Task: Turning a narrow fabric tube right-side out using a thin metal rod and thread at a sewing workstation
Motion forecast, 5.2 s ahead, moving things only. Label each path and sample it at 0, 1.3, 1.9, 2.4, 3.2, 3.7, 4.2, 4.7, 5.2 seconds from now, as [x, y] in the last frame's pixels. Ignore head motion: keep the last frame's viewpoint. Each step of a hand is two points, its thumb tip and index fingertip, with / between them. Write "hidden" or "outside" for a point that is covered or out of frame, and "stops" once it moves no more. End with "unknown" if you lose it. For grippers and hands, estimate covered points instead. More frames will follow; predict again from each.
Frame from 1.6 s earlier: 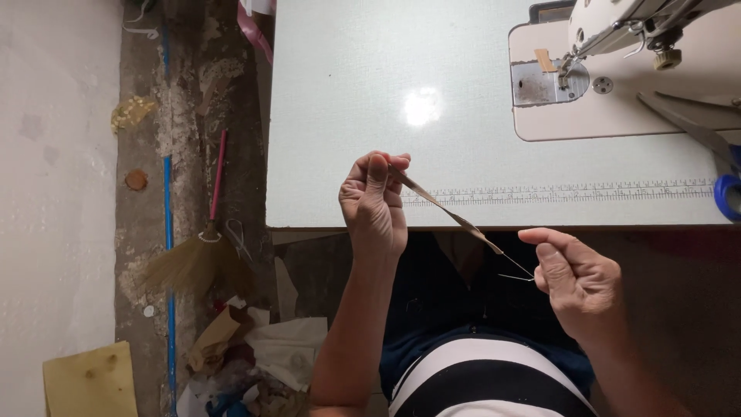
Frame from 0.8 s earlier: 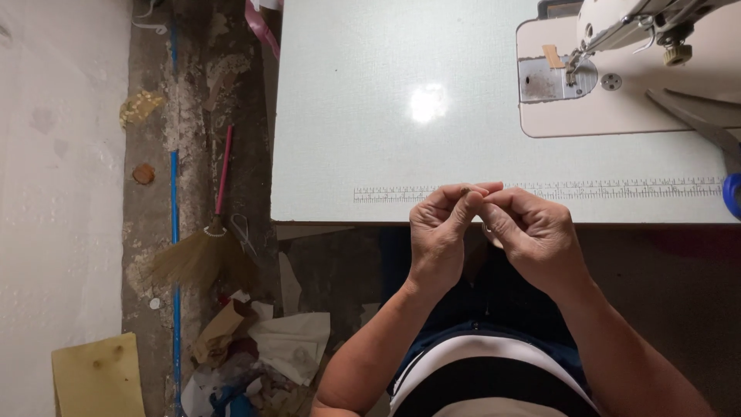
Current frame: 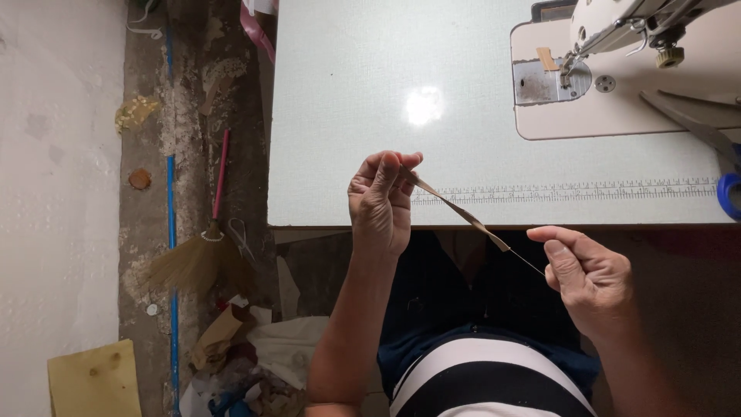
narrow tan fabric tube: [452, 206] [435, 190] [446, 205] [450, 189] [441, 187] [456, 200] [415, 176] [409, 172] [475, 201]
thin metal rod with thread: [528, 263] [531, 237] [502, 248] [498, 245] [493, 242] [517, 242] [542, 243] [489, 249] [486, 246]
left hand: [390, 158]/[395, 159] [377, 160]/[386, 159] [425, 172]/[423, 172] [452, 178]/[461, 182] [424, 165]/[422, 163] [464, 188]/[474, 190] [383, 154]/[394, 157] [373, 132]/[387, 138] [469, 177]/[480, 183]
right hand: [549, 244]/[532, 235] [570, 216]/[552, 209] [527, 225]/[510, 213] [465, 203]/[456, 199] [514, 230]/[498, 215] [458, 203]/[458, 209] [581, 219]/[564, 204] [516, 274]/[519, 294] [472, 211]/[462, 229]

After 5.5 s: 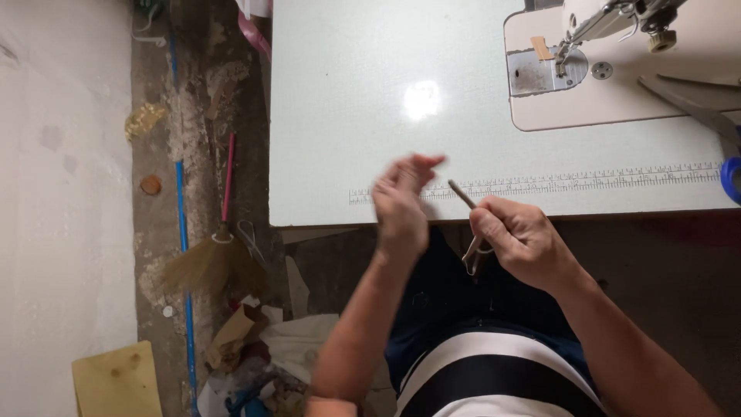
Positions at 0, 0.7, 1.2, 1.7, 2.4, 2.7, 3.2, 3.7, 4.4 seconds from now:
narrow tan fabric tube: [469, 203] [411, 175] [448, 179] [475, 189] [483, 202] [456, 187] [446, 176] [465, 192] [458, 226]
thin metal rod with thread: [482, 236] [477, 230] [529, 230] [514, 230] hidden hidden hidden hidden hidden
left hand: [414, 156]/[432, 158] [397, 161]/[411, 165] [438, 164]/[447, 168] [466, 165]/[473, 169] [414, 148]/[424, 146] [464, 179]/[468, 176] [449, 171]/[461, 178] [455, 176]/[468, 178] [394, 150]/[403, 165]
right hand: [474, 212]/[473, 243] [511, 243]/[509, 269] [640, 223]/[631, 258] [515, 204]/[497, 193] [502, 220]/[493, 241] [483, 211]/[479, 227] [489, 213]/[499, 249] [479, 205]/[479, 232] [488, 255]/[495, 286]

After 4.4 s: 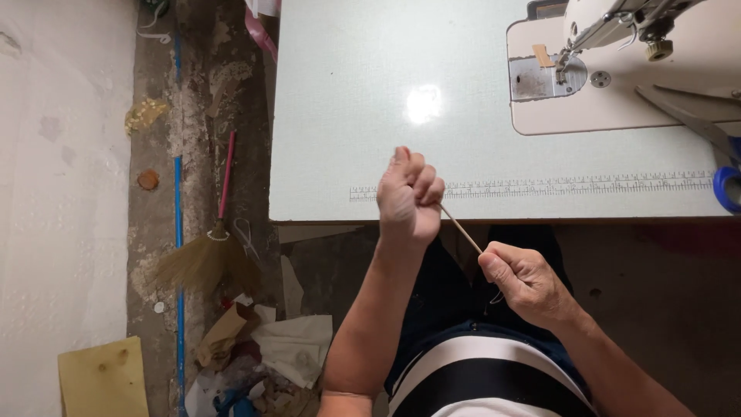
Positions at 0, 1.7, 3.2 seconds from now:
narrow tan fabric tube: [456, 226] [430, 181] [407, 206]
large blue-handled scissors: [704, 131] [704, 131] [701, 160]
left hand: [396, 149]/[404, 164] [439, 178]/[440, 192] [438, 159]/[444, 158]
right hand: [485, 255]/[491, 286] [536, 122]/[528, 124] [731, 216]/[738, 190]

